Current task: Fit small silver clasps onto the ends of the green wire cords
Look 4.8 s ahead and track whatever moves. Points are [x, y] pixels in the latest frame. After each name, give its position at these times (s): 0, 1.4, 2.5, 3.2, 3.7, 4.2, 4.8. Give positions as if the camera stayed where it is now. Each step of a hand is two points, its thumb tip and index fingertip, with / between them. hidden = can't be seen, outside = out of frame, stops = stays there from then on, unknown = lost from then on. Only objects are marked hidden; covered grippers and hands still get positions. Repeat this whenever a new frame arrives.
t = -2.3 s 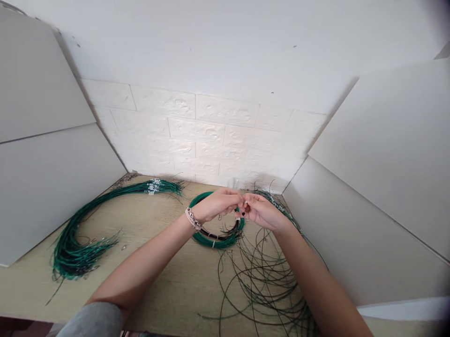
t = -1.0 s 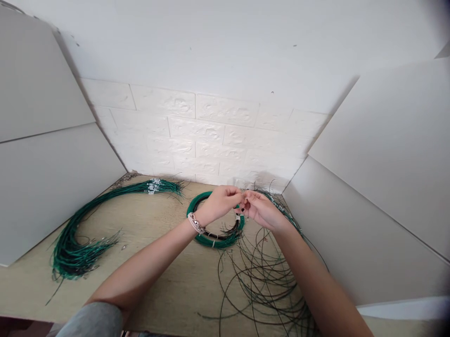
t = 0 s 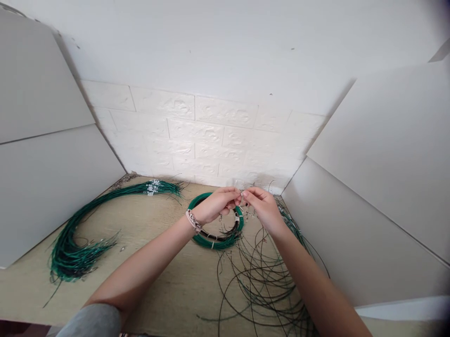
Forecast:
left hand: [243, 194]/[240, 201] [241, 190]/[238, 195] [241, 187]/[241, 190] [244, 192]/[243, 194] stops

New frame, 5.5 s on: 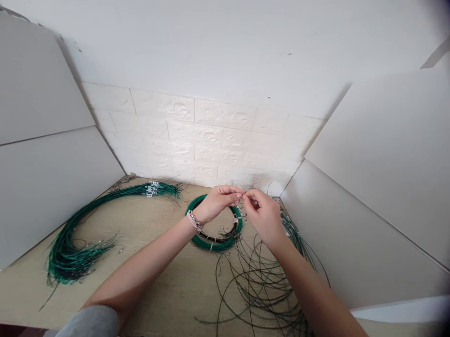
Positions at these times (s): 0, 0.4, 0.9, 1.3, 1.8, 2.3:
left hand: [243, 196]/[244, 195] [243, 196]/[243, 191] [243, 195]/[242, 193] [243, 194]/[242, 195] [242, 190]/[240, 196] [238, 188]/[238, 186]

